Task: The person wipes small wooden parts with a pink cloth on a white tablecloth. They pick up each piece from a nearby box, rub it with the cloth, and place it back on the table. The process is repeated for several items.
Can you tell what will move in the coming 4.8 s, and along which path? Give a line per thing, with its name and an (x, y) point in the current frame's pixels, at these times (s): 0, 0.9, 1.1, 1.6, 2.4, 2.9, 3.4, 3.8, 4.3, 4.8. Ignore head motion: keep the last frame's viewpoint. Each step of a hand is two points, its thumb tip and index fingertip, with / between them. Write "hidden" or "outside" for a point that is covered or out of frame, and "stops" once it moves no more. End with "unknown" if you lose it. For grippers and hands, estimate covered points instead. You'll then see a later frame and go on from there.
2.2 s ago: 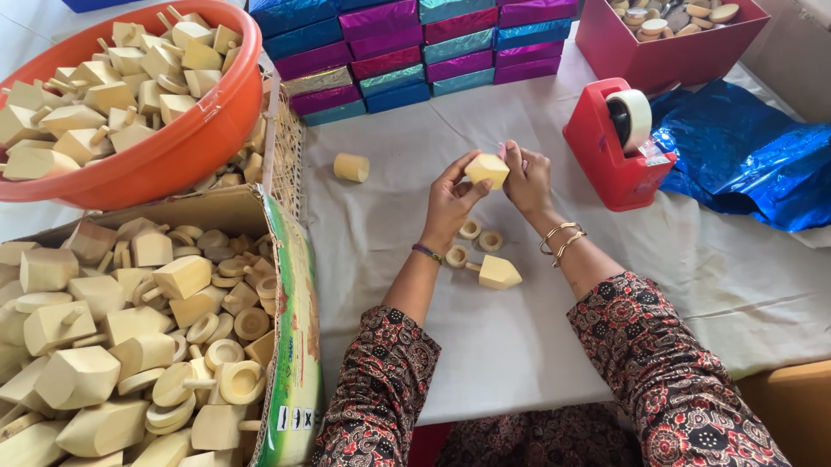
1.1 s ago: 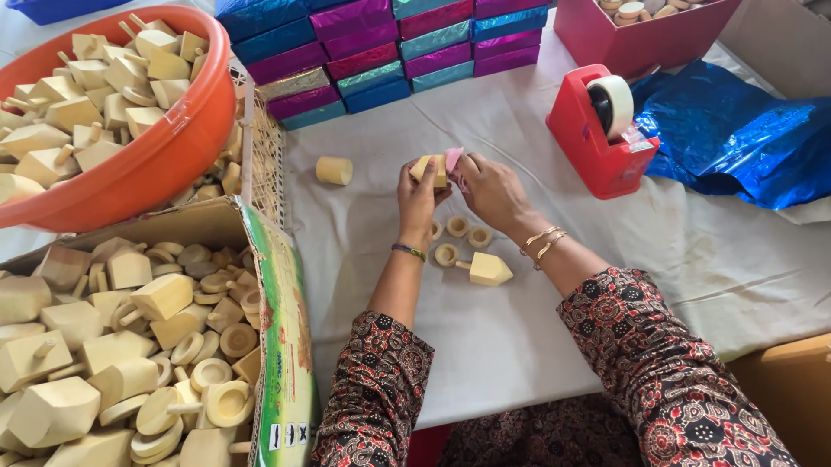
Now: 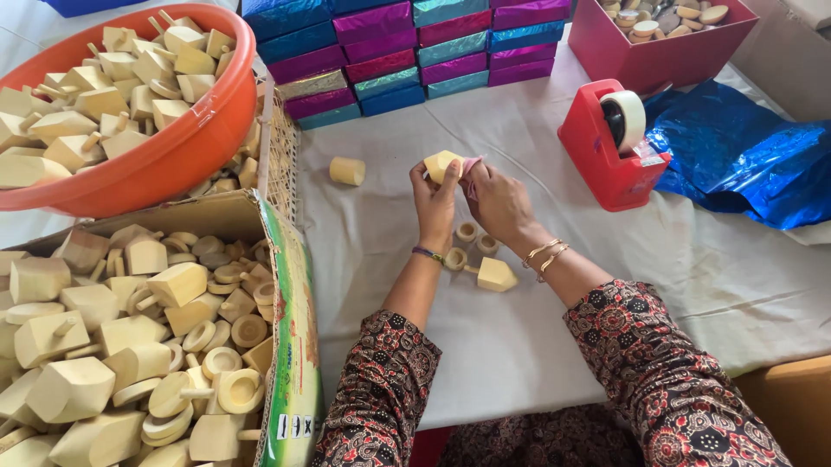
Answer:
wooden spinning top: (443, 166) (408, 164) (437, 176) (470, 189) (443, 165) (404, 174) stops
wooden spinning top: (496, 275) (496, 275) (496, 275) (496, 275) (496, 275) (496, 275) (469, 216) (449, 173) (463, 193) (468, 196)
pink cloth: (470, 170) (451, 187) (470, 153) (468, 165) (480, 172) (479, 172) (495, 158) (485, 158) (472, 180) (474, 179)
left hand: (451, 164)/(435, 157) (404, 157)/(419, 158) (422, 162)/(440, 170) (460, 172)/(460, 165) (451, 169)/(432, 159) (434, 181)/(404, 158) (507, 267)/(512, 247) (447, 165)/(444, 153) (449, 169)/(457, 166) (456, 168)/(470, 176)
right hand: (468, 185)/(473, 171) (457, 193)/(458, 186) (472, 173)/(469, 152) (486, 166)/(479, 170) (478, 158)/(478, 180) (473, 163)/(476, 180) (499, 147)/(498, 158) (485, 164)/(480, 151) (466, 177)/(456, 154) (466, 171)/(453, 151)

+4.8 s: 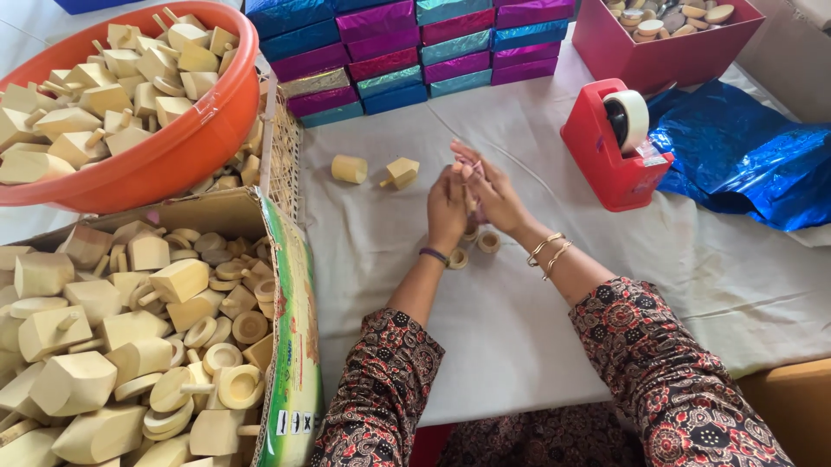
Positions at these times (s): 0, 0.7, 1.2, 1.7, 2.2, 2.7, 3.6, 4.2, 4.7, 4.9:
pink cloth: (474, 178) (478, 169) (462, 176) (448, 179) (442, 187) (450, 174) (438, 190) (438, 185) (461, 178) (437, 181)
left hand: (456, 167)/(470, 175) (461, 168)/(474, 177) (458, 171)/(467, 176) (448, 176)/(447, 168) (444, 175)/(438, 158) (441, 172)/(435, 158) (448, 174)/(439, 163) (432, 169)/(425, 154) (450, 173)/(448, 157) (435, 172)/(431, 156)
right hand: (466, 170)/(453, 149) (478, 161)/(488, 160) (463, 168)/(471, 168) (455, 188)/(452, 179) (452, 208)/(448, 192) (465, 185)/(455, 163) (447, 202)/(435, 184) (452, 191)/(445, 166) (468, 170)/(454, 169) (449, 189)/(441, 169)

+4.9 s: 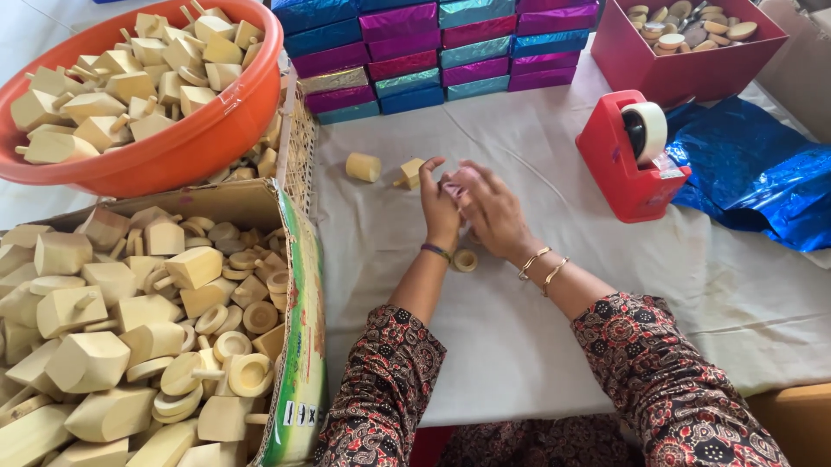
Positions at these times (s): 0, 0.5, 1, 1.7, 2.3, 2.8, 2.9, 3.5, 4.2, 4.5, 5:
wooden spinning top: (480, 207) (471, 202) hidden hidden (490, 177) (494, 167) (493, 164) (500, 170) (491, 177) (490, 172) (483, 170)
pink cloth: (453, 185) (470, 183) (478, 189) (480, 174) (503, 163) (511, 167) (512, 168) (517, 167) (496, 164) (502, 167) (496, 172)
left hand: (450, 176)/(447, 161) (458, 168)/(454, 162) (463, 172)/(481, 185) (458, 166)/(466, 169) (476, 178)/(483, 169) (479, 171)/(480, 168) (475, 169)/(486, 181) (484, 173)/(488, 197) (484, 181)/(492, 187) (485, 183)/(491, 186) (479, 179)/(484, 181)
right hand: (465, 194)/(458, 173) (479, 178)/(469, 177) (478, 188)/(481, 170) (472, 173)/(484, 152) (501, 157)/(497, 155) (509, 153)/(508, 145) (508, 154)/(510, 142) (528, 149)/(516, 146) (498, 162)/(496, 144) (504, 158)/(497, 143) (492, 169)/(492, 143)

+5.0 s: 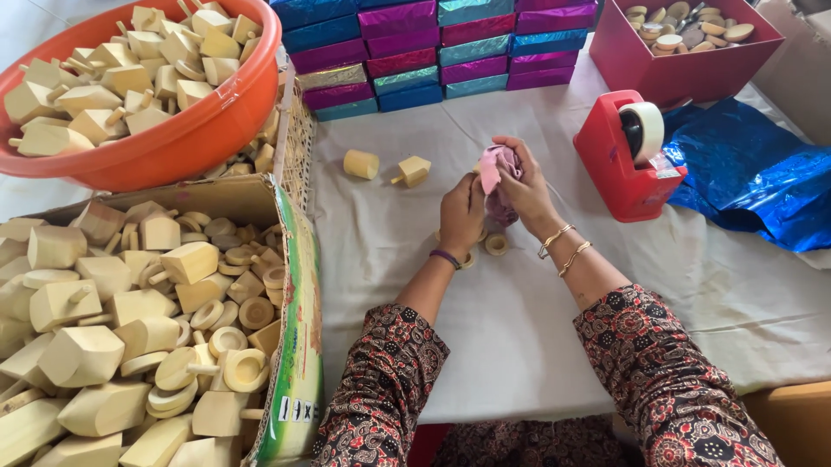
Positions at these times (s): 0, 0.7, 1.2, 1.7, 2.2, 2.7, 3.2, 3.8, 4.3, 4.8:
wooden spinning top: (484, 170) (491, 167) (500, 169) (503, 166) (501, 167) (491, 170) (495, 166) stops
pink cloth: (497, 171) (507, 164) (520, 158) (526, 157) (520, 158) (504, 165) (508, 164) (513, 166) stops
left hand: (480, 179)/(485, 181) (482, 177)/(487, 186) (492, 181)/(496, 189) (489, 176)/(504, 192) (497, 184)/(497, 187) (490, 182)/(493, 188) (489, 184)/(493, 187) (496, 187)/(499, 189) stops
right hand: (493, 169)/(493, 142) (497, 166)/(501, 141) (512, 153)/(507, 140) (528, 148)/(513, 139) (511, 154)/(507, 139) (482, 181)/(504, 140) (485, 184)/(504, 138) (513, 164)/(512, 139) stops

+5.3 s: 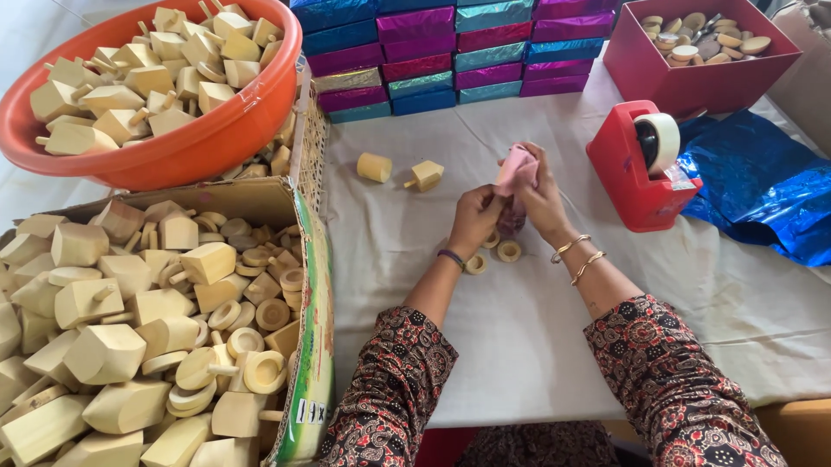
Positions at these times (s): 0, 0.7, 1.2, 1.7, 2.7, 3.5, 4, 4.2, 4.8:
right hand: (517, 172)/(517, 146) (514, 170)/(512, 148) (513, 168)/(510, 148) (519, 164)/(511, 149) (513, 165)/(512, 151) (508, 171)/(512, 153) (503, 173)/(506, 154) stops

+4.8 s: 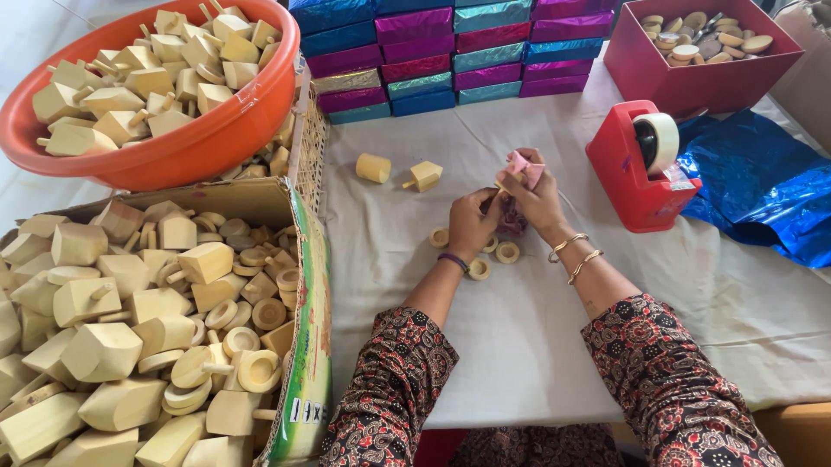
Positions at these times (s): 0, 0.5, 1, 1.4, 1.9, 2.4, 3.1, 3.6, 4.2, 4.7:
wooden spinning top: (508, 179) (502, 181) (503, 182) (503, 177) (483, 187) (495, 201) (498, 205) (498, 208) (498, 211) (474, 180)
pink cloth: (523, 173) (507, 171) (513, 172) (517, 173) (517, 173) (495, 192) (497, 188) (515, 191) (494, 198) (513, 175)
left hand: (505, 195)/(503, 195) (496, 193)/(496, 193) (501, 196)/(499, 196) (508, 192)/(499, 192) (502, 198)/(485, 175) (511, 214)/(505, 186) (503, 220)/(490, 166) (497, 225)/(513, 169) (508, 225)/(493, 159) (493, 190)/(475, 159)
right hand: (507, 174)/(510, 160) (502, 179)/(494, 159) (512, 166)/(516, 146) (517, 160)/(513, 151) (515, 164)/(508, 160) (493, 182)/(492, 164) (505, 167)/(506, 178) (504, 186)/(506, 191) (498, 179)/(503, 185) (517, 171)/(517, 159)

